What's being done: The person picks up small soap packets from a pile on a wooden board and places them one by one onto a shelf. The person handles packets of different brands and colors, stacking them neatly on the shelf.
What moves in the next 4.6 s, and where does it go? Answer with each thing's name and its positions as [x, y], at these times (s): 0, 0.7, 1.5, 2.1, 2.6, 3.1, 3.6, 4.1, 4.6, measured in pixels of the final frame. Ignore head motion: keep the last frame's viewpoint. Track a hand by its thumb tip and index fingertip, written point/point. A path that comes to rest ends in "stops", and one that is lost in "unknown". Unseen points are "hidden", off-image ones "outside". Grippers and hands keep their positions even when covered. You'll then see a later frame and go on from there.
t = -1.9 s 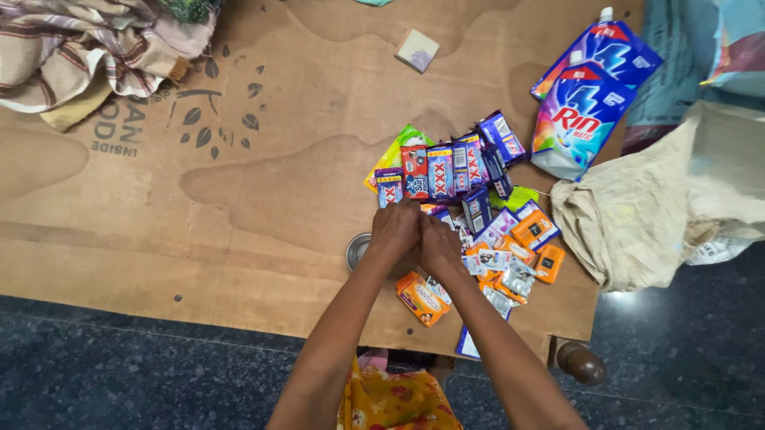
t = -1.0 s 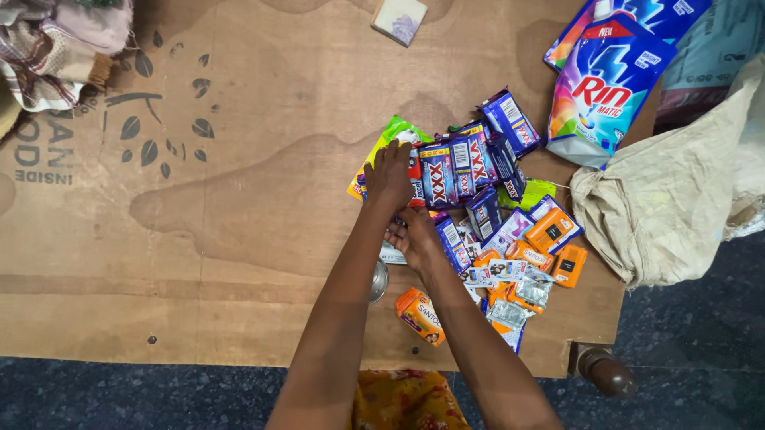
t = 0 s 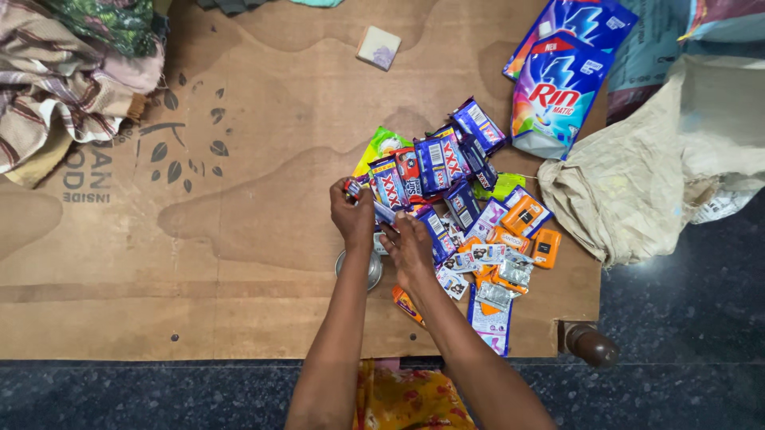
red Surf Excel soap packet: [375, 204] [434, 225] [640, 345] outside outside outside outside outside outside
left hand: [364, 189]/[352, 178] [417, 209]/[415, 188] [595, 292]/[609, 271] outside outside outside outside outside outside
right hand: [400, 217]/[400, 216] [445, 250]/[454, 233] [632, 373]/[663, 341] outside outside outside outside outside unknown

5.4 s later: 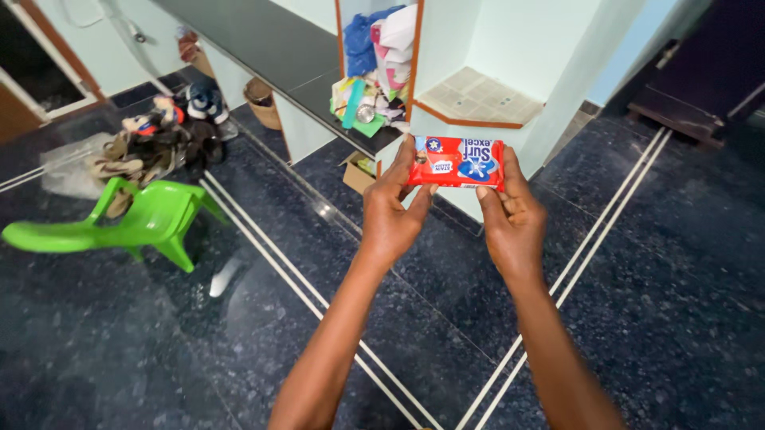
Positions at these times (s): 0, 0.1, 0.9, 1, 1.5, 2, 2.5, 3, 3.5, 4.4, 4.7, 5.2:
red Surf Excel soap packet: [457, 162] [457, 157] [495, 65] [495, 57] outside outside outside outside outside outside outside outside
left hand: [432, 186]/[407, 137] [435, 179]/[412, 131] [474, 88]/[456, 47] [474, 81]/[456, 39] outside outside outside outside outside outside outside outside
right hand: [479, 188]/[508, 149] [483, 185]/[511, 145] [514, 93]/[538, 54] [511, 86]/[536, 48] [505, 1]/outside outside outside outside outside outside outside outside

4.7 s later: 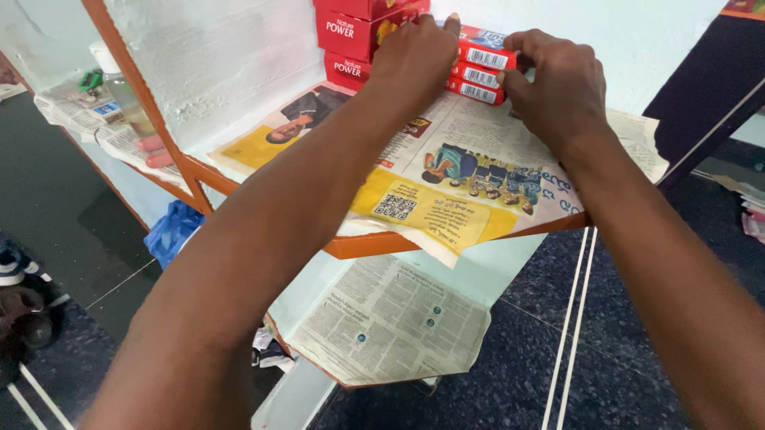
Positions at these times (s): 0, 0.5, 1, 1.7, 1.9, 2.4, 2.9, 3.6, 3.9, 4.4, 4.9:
red Surf Excel soap packet: [482, 47] [487, 55] [491, 76] [533, 68] [533, 68] hidden hidden hidden hidden hidden hidden
left hand: [436, 57]/[449, 11] [443, 60]/[447, 23] [440, 61]/[442, 57] [469, 77]/[466, 74] [469, 89]/[470, 85] [476, 168]/[460, 129] [433, 186]/[432, 163] [343, 282]/[325, 271] [251, 351]/[232, 341] outside unknown
right hand: [506, 71]/[509, 45] [507, 81]/[519, 47] [519, 90]/[533, 63] [571, 98]/[579, 57] [565, 108]/[577, 71] [494, 169]/[506, 131] [463, 210]/[468, 162] [372, 293]/[358, 255] [283, 366]/[260, 329] outside unknown

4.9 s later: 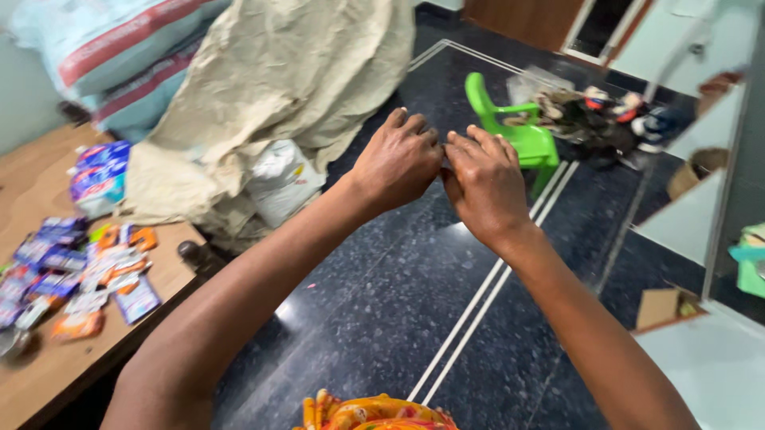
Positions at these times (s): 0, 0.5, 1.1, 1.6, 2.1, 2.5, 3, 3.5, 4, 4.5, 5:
left hand: [434, 167]/[427, 162] [326, 205]/[321, 202] [230, 254]/[220, 252] [120, 315]/[111, 301] [21, 386]/[4, 369] outside outside outside outside outside [2, 325]/outside
right hand: [445, 172]/[447, 148] [343, 206]/[334, 183] [246, 245]/[226, 225] [145, 291]/[121, 274] [40, 374]/[16, 352] outside [5, 328]/outside [2, 320]/outside outside outside [11, 344]/[29, 334]

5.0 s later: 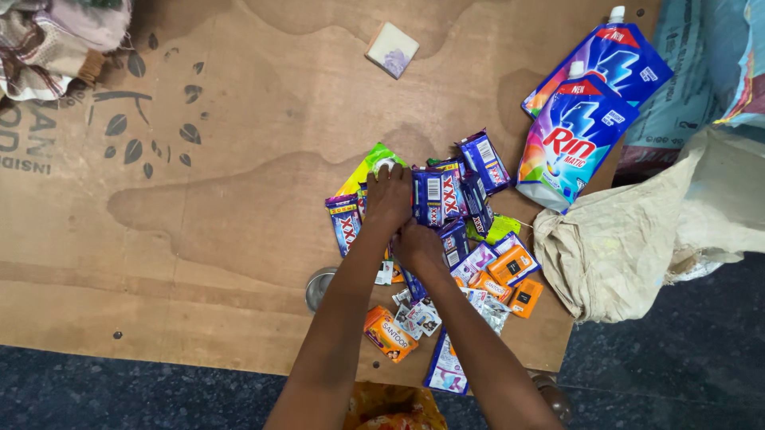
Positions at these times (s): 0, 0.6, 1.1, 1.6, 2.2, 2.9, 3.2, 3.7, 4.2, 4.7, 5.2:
red Surf Excel soap packet: [403, 210] [410, 201] [412, 209] [442, 208] [520, 249] outside outside outside outside outside outside
blue XXX soap packet: [428, 197] [438, 164] [408, 136] [408, 136] [408, 136] [408, 136] [408, 136] [408, 136] hidden hidden hidden
left hand: [406, 201]/[405, 174] [401, 202]/[398, 182] [413, 208]/[418, 186] [437, 197]/[439, 177] [513, 219]/[508, 210] outside/[734, 395] outside outside outside outside outside
right hand: [396, 233]/[410, 226] [416, 226]/[429, 192] [415, 236]/[423, 206] [459, 230]/[461, 213] [537, 267]/[547, 249] outside outside outside outside outside outside

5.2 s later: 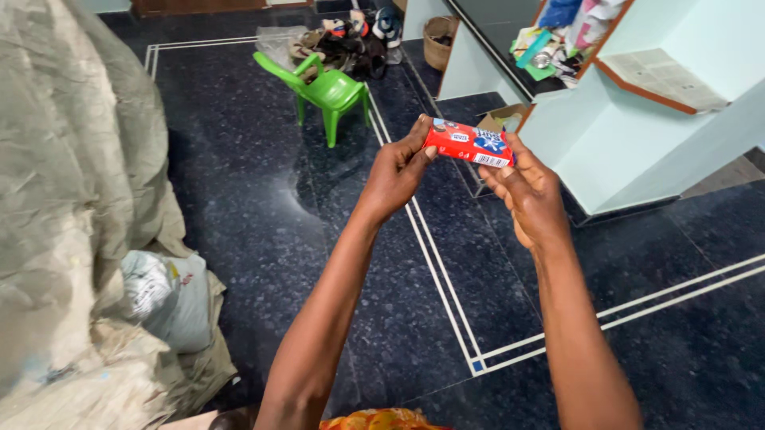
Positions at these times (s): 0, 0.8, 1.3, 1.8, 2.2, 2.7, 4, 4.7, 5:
red Surf Excel soap packet: [470, 143] [566, 99] [596, 62] [630, 47] [673, 6] outside hidden outside outside
left hand: [433, 150]/[433, 124] [530, 99]/[533, 72] [558, 60]/[567, 37] [590, 48]/[599, 21] [636, 5]/outside outside outside outside outside
right hand: [502, 167]/[505, 134] [592, 123]/[603, 96] [618, 89]/[637, 67] [650, 72]/[669, 51] [692, 32]/[716, 7] [720, 2]/outside outside outside outside

